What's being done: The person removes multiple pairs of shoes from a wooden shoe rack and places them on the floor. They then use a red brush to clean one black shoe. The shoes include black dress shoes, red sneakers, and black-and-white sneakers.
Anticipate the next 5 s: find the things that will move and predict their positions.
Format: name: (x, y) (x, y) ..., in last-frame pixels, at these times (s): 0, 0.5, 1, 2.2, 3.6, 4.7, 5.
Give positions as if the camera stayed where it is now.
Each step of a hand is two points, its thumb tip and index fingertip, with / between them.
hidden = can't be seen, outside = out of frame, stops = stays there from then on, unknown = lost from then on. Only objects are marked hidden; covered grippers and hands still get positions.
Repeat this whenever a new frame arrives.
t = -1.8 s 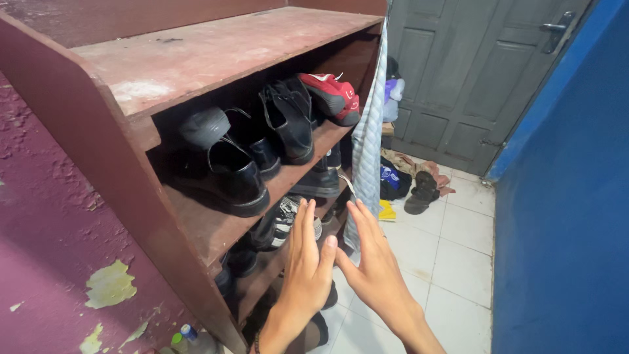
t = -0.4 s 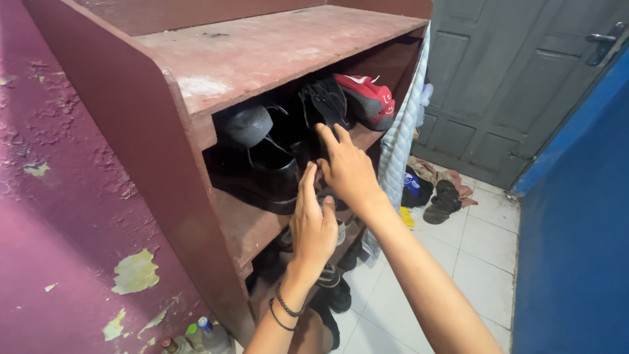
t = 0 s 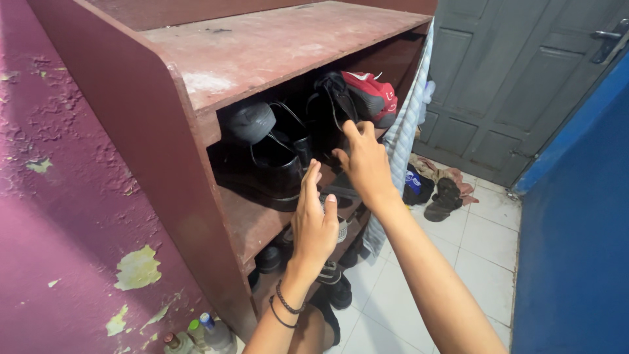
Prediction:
black leather lace-up shoe: (335, 113) (339, 124) (354, 143) (477, 326) (485, 332) (501, 346) (501, 346)
left hand: (330, 197)/(316, 161) (332, 199)/(319, 164) (344, 209)/(334, 175) (433, 331)/(433, 305) (444, 334)/(443, 318) (383, 236)/(375, 202) (350, 235)/(340, 201)
right hand: (336, 152)/(346, 129) (351, 165)/(355, 150) (355, 191)/(371, 174) (471, 349)/(488, 340) outside (373, 223)/(381, 200) (344, 209)/(352, 181)

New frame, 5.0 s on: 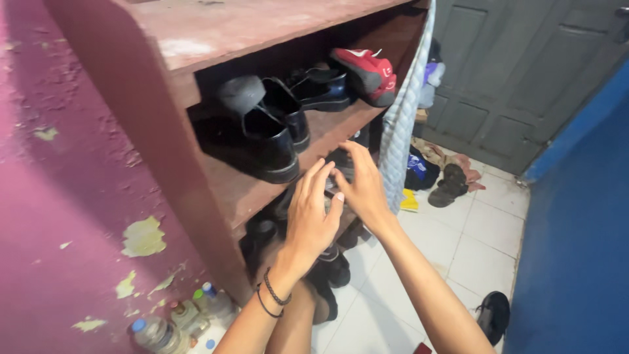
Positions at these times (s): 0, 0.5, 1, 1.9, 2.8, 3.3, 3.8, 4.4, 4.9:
black leather lace-up shoe: (282, 206) (282, 206) (282, 206) (295, 197) (352, 201) (441, 254) (454, 304) (466, 281) (476, 274)
left hand: (339, 195)/(330, 163) (314, 230)/(306, 206) (306, 230)/(296, 202) (297, 214)/(284, 192) (335, 244)/(326, 236) (417, 285)/(408, 268) (440, 318)/(437, 305) (449, 309)/(450, 302) (467, 314)/(469, 311)
right hand: (335, 172)/(343, 145) (321, 205)/(326, 175) (309, 207)/(310, 183) (309, 222)/(313, 193) (355, 239)/(361, 217) (435, 306)/(449, 287) outside/(486, 349) (453, 338)/(466, 339) (449, 335)/(462, 338)

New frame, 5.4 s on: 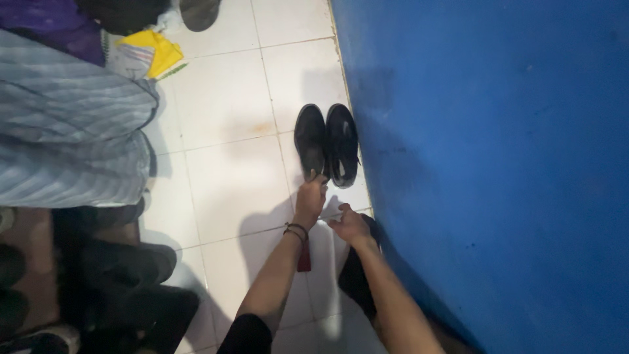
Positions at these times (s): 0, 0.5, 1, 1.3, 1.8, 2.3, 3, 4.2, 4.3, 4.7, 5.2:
black leather lace-up shoe: (311, 141) (311, 169) stops
left hand: (323, 187)/(326, 179) (293, 228)/(268, 196) outside unknown
right hand: (329, 222)/(342, 208) (311, 230)/(324, 203) (100, 341)/(89, 278) unknown

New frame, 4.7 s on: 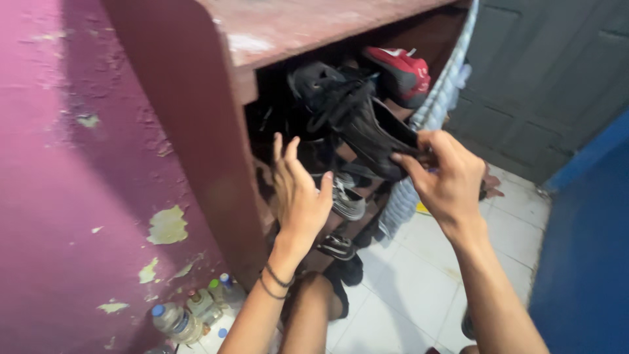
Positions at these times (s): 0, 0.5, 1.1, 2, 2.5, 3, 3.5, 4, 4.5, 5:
black canvas sneaker: (356, 118) (456, 186) (443, 308) (440, 340) (433, 308) (432, 300) (440, 294) (447, 295) stops
left hand: (329, 174)/(294, 137) (393, 256)/(393, 232) (399, 308)/(395, 290) (397, 336)/(390, 322) (391, 327)/(383, 314) (399, 323)/(394, 316) (393, 315)/(389, 305) (413, 275)/(413, 261) (402, 221)/(401, 197) (391, 179)/(390, 150)
right hand: (397, 155)/(419, 143) (466, 237)/(485, 240) (443, 325)/(454, 328) (439, 353)/outside (427, 319)/(435, 323) (419, 316)/(429, 319) (423, 320)/(436, 314) (429, 267)/(445, 258) (402, 210)/(419, 192) (403, 164)/(427, 140)

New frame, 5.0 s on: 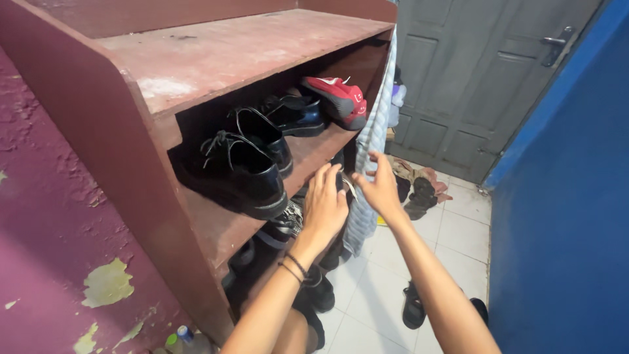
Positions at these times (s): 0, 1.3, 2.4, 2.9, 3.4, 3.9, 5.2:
red sneaker with white laces: (334, 97) (346, 84) (402, 273) (376, 275) (362, 263) (359, 266) (356, 265)
left hand: (342, 192)/(337, 165) (336, 160)/(326, 139) (372, 284)/(372, 270) (351, 302)/(346, 293) (358, 300)/(352, 288) (363, 299)/(357, 289) (353, 251)/(354, 236)
right hand: (353, 176)/(371, 151) (337, 124)/(358, 105) (394, 301)/(403, 277) (369, 298)/(375, 282) (363, 284)/(359, 271) (354, 290)/(347, 283) (362, 129)/(374, 94)

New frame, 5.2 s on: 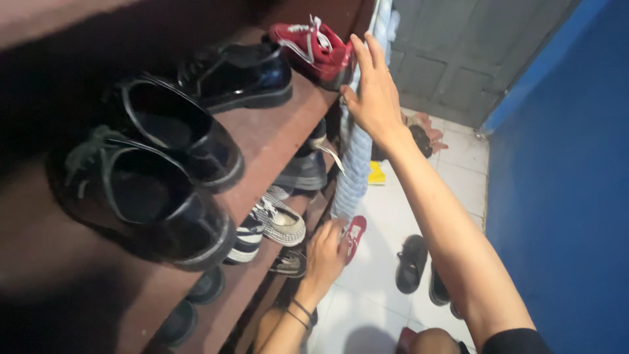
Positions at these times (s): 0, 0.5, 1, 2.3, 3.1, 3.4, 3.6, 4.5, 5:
red sneaker with white laces: (314, 51) (301, 49) (319, 26) (394, 239) (371, 243) (369, 242) (366, 243) (360, 244) (360, 244)
left hand: (344, 240)/(343, 222) (335, 248)/(334, 232) (339, 251)/(338, 233) (363, 280)/(354, 262) (358, 299)/(348, 287) (357, 300)/(349, 288) (355, 301)/(348, 289) (360, 302)/(353, 290) (371, 294)/(365, 281)
right hand: (342, 89)/(356, 36) (330, 84)/(335, 50) (334, 84)/(347, 67) (390, 255)/(400, 252) (364, 264)/(365, 259) (362, 271)/(360, 266) (359, 272)/(358, 265) (375, 281)/(381, 269) (380, 288)/(388, 274)

